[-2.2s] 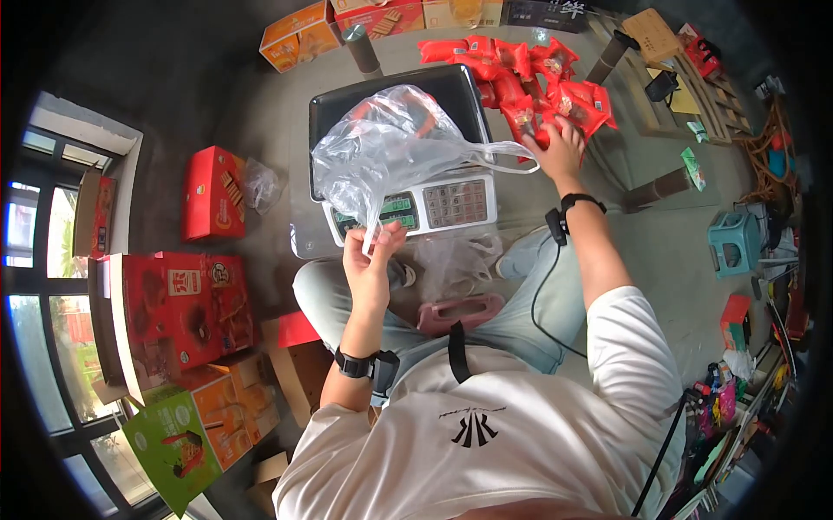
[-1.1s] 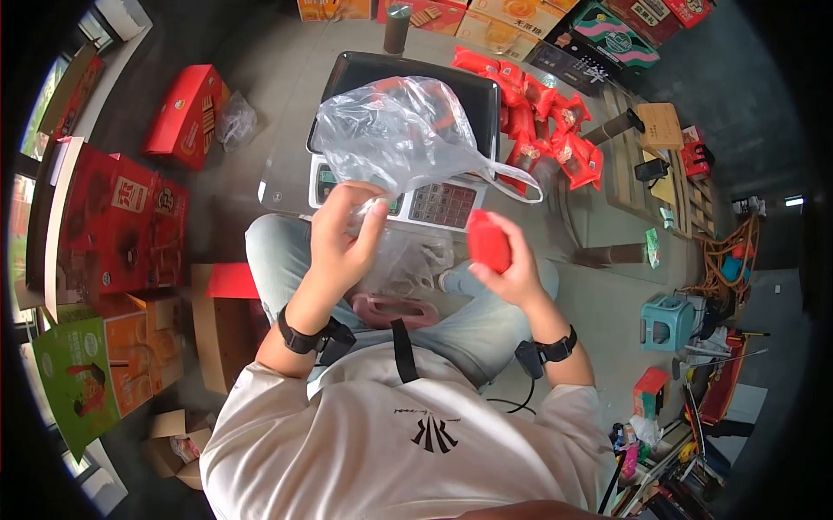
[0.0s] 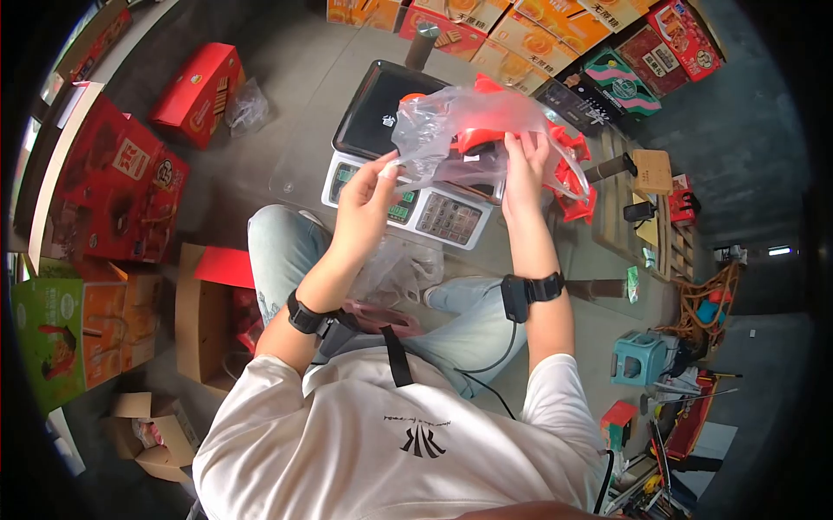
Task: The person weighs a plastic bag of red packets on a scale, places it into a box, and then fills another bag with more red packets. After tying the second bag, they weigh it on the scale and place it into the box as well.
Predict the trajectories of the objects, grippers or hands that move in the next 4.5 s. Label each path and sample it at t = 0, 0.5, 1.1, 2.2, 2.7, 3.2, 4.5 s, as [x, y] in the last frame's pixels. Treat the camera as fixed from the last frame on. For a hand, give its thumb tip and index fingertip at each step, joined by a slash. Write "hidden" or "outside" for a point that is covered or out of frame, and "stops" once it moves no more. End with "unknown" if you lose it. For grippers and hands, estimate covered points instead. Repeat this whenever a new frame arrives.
clear plastic bag: [462, 134] [458, 134] [475, 138] [472, 140] [477, 144] [500, 151] [489, 141]
red snack packet: [522, 191] [516, 195] [510, 218] [449, 152] stops
red snack packet: [570, 191] [570, 191] [570, 191] [570, 191] [566, 196] [510, 258] [527, 130]
left hand: [395, 173]/[405, 173] [405, 187]/[406, 193] [415, 195]/[416, 201] [406, 202]/[406, 206] [415, 207]/[420, 218] [449, 200]/[452, 181] [451, 222]/[442, 174]
right hand: [518, 134]/[533, 129] [512, 206]/[524, 198] [497, 237]/[523, 212] [553, 201]/[546, 204] [551, 215]/[571, 213] [508, 277]/[505, 250] [572, 207]/[591, 205]

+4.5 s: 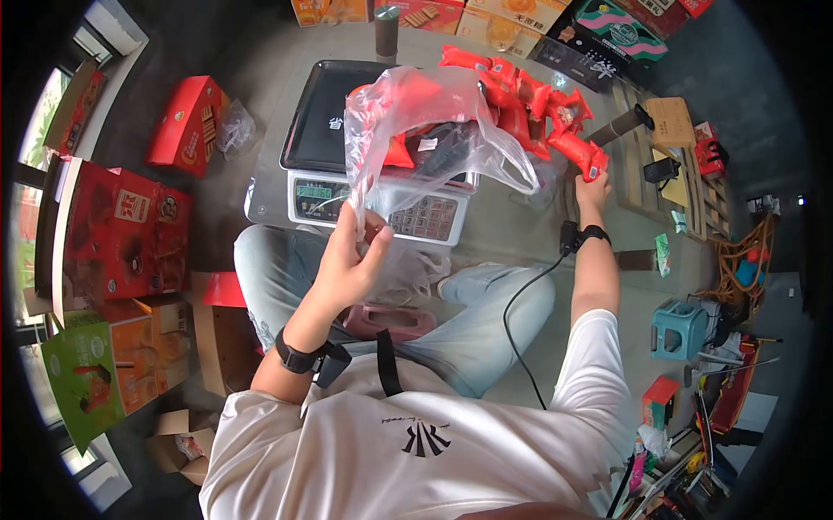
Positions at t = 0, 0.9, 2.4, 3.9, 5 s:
clear plastic bag: [416, 126] [400, 122] [364, 142] [369, 147] [354, 138]
red snack packet: [579, 153] [468, 245] [405, 191] hidden hidden
red snack packet: hidden [553, 176] [556, 163] [408, 157] [433, 138]
left hand: [386, 233]/[366, 180] [364, 207]/[351, 156] [327, 226]/[279, 173] [351, 215]/[348, 208] [282, 206]/[288, 205]
right hand: [578, 176]/[600, 171] [511, 276]/[484, 250] [537, 173]/[555, 154] [402, 187]/[408, 144] [494, 147]/[539, 137]

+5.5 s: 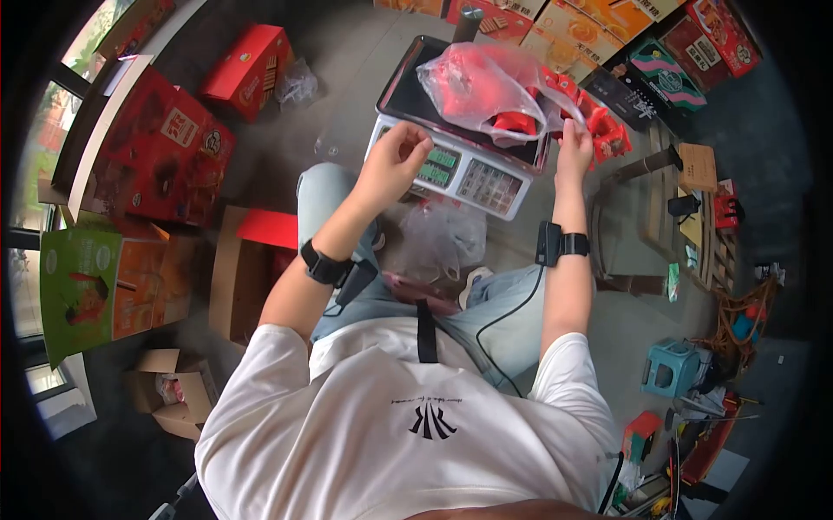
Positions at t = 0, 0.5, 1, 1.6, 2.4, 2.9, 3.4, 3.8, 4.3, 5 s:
clear plastic bag: [482, 88] [531, 86] [528, 100] [523, 98] [518, 104] [515, 105] [501, 104] [495, 103] [498, 100] [502, 93]
left hand: [429, 144]/[428, 144] [511, 118]/[511, 108] [504, 111]/[504, 117] [520, 118]/[523, 116] [512, 135]/[514, 131] [507, 134]/[504, 138] [450, 104]/[444, 116] [438, 95]/[439, 106] [462, 96]/[464, 105] [462, 81]/[467, 82]
right hand: [566, 123]/[571, 119] [557, 134]/[564, 137] [539, 129]/[535, 120] [519, 142]/[524, 129] [525, 145]/[525, 137] [510, 160]/[516, 147] [561, 137]/[566, 138] [550, 132]/[532, 137] [530, 135]/[516, 144] [538, 128]/[521, 135]

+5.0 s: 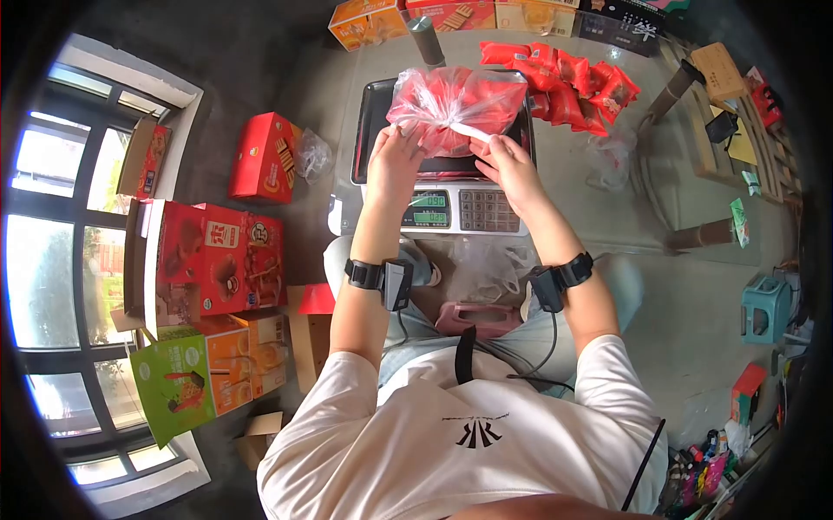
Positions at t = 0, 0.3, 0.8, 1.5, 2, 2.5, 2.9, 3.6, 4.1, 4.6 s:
clear plastic bag: [456, 109] [452, 118] [460, 116] [460, 116] [458, 115] [464, 129] [463, 126] [391, 177] [282, 293] [327, 369]
left hand: [394, 132]/[401, 129] [388, 151]/[394, 150] [358, 158]/[366, 154] [298, 239]/[303, 233] [319, 214]/[324, 210] [443, 174]/[428, 157] [452, 166]/[440, 158] [298, 203]/[306, 202] [245, 336]/[247, 328] [322, 379]/[329, 366]
right hand: [496, 136]/[484, 152] [519, 130]/[507, 139] [539, 123]/[526, 129] [605, 127]/[598, 124] [509, 138]/[514, 127] [461, 212]/[463, 190] [487, 163]/[485, 147] [414, 185]/[418, 179] [243, 329]/[243, 324] [288, 359]/[290, 357]

